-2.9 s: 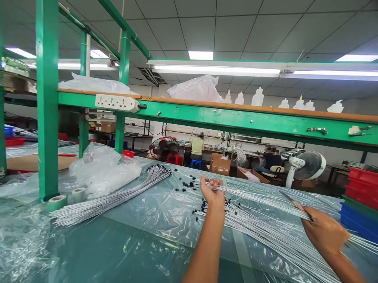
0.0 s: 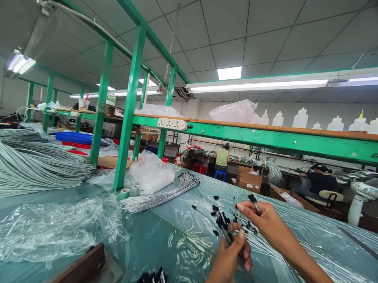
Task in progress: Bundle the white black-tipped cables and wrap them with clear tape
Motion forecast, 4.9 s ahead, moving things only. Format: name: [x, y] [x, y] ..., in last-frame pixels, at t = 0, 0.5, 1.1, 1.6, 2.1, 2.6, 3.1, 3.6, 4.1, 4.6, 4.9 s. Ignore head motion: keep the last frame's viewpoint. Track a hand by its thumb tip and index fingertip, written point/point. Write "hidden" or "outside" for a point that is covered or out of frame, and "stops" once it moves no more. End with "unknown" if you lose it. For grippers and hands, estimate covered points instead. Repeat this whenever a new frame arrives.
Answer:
bunch of white black-tipped cables: [235, 238] [234, 243] [236, 243] [235, 244] [235, 245] [233, 246] [239, 238] [238, 247] [239, 239] [245, 240] [241, 240]
left hand: [241, 229]/[244, 233] [240, 231]/[247, 240] [239, 230]/[245, 237] [240, 230]/[245, 240] [238, 231]/[246, 240] [243, 244]/[248, 237] [241, 237]/[244, 239] [243, 245]/[243, 239] [245, 245]/[243, 242] [237, 232]/[241, 237] [241, 236]/[242, 244]
right hand: [238, 205]/[238, 213] [257, 193]/[252, 203] [237, 211]/[241, 223] [231, 215]/[231, 219] [233, 212]/[235, 223] [231, 214]/[236, 223] [236, 207]/[235, 218] [226, 221]/[226, 221] [227, 209]/[229, 214] [237, 201]/[235, 206] [225, 212]/[227, 214]

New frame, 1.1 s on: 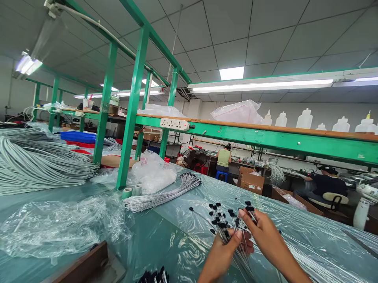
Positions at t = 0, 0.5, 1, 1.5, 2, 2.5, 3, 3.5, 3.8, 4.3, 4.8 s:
bunch of white black-tipped cables: [238, 244] [237, 245] [237, 246] [235, 247] [242, 239] [241, 248] [242, 241] [248, 241] [243, 241] [244, 240] [246, 243]
left hand: [241, 231]/[248, 238] [242, 231]/[248, 241] [241, 232]/[249, 241] [245, 246]/[251, 239] [244, 238]/[247, 241] [246, 246]/[245, 240] [248, 247]/[245, 243] [240, 234]/[244, 239] [243, 237]/[245, 245] [235, 230]/[240, 236] [237, 234]/[238, 239]
right hand: [240, 211]/[243, 224] [233, 216]/[233, 220] [235, 212]/[238, 224] [233, 215]/[238, 224] [239, 208]/[237, 219] [228, 222]/[228, 222] [229, 209]/[231, 215] [240, 202]/[237, 207] [227, 213]/[229, 214] [237, 212]/[235, 219] [232, 213]/[235, 224]

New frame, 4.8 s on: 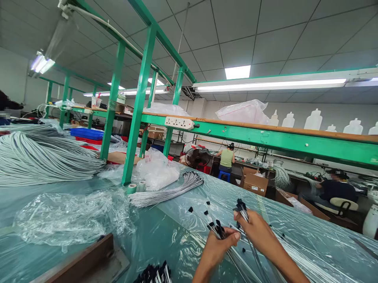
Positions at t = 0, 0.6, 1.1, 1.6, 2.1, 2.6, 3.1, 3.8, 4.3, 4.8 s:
bunch of white black-tipped cables: [248, 242] [242, 241] [242, 238] [243, 238] [241, 236] [246, 236] [245, 236] stops
left hand: [240, 233]/[240, 238] [237, 235]/[233, 232] [234, 227]/[236, 235] [233, 226]/[235, 234] [235, 227]/[237, 236] [235, 228]/[235, 226] [234, 228]/[237, 229] [233, 225]/[239, 233] [231, 224]/[236, 228] [231, 225]/[236, 225]
right hand: [234, 212]/[238, 223] [229, 221]/[230, 226] [231, 212]/[228, 212] [229, 218]/[231, 224] [225, 215]/[225, 219] [233, 207]/[234, 222] [232, 207]/[229, 216] [225, 218]/[223, 217] [230, 214]/[226, 216] [229, 214]/[225, 212]

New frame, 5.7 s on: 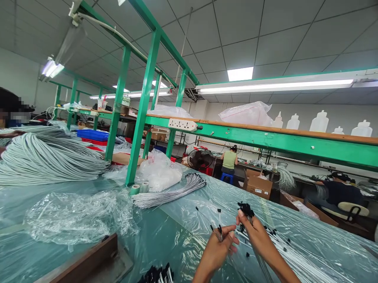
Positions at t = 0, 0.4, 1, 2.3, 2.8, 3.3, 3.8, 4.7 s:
bunch of white black-tipped cables: [253, 238] [247, 241] [246, 244] [248, 238] [252, 240] [243, 245] [261, 248] [279, 275]
left hand: [236, 231]/[237, 227] [238, 238]/[245, 251] [248, 251]/[245, 255] [242, 267]/[240, 256] [257, 277]/[255, 261] [254, 282]/[255, 254] [280, 263]/[284, 258] [264, 216]/[263, 215]
right hand: [238, 212]/[239, 226] [226, 217]/[227, 220] [226, 230]/[224, 227] [235, 215]/[228, 213] [235, 212]/[237, 227] [225, 232]/[226, 234] [252, 243]/[246, 216] [265, 240]/[257, 200]

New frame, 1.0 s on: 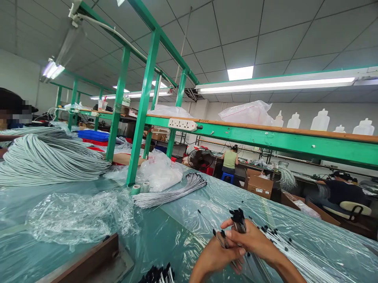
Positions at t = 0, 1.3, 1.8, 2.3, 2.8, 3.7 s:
bunch of white black-tipped cables: [247, 244] [249, 238] [252, 240] [244, 244] [262, 248] [280, 275]
left hand: [248, 251]/[246, 255] [243, 266]/[241, 256] [258, 276]/[256, 260] [255, 281]/[256, 253] [281, 263]/[286, 257] [265, 216]/[263, 214]
right hand: [227, 230]/[224, 227] [236, 214]/[229, 212] [236, 211]/[238, 226] [226, 232]/[227, 233] [253, 243]/[246, 215] [266, 240]/[258, 200]

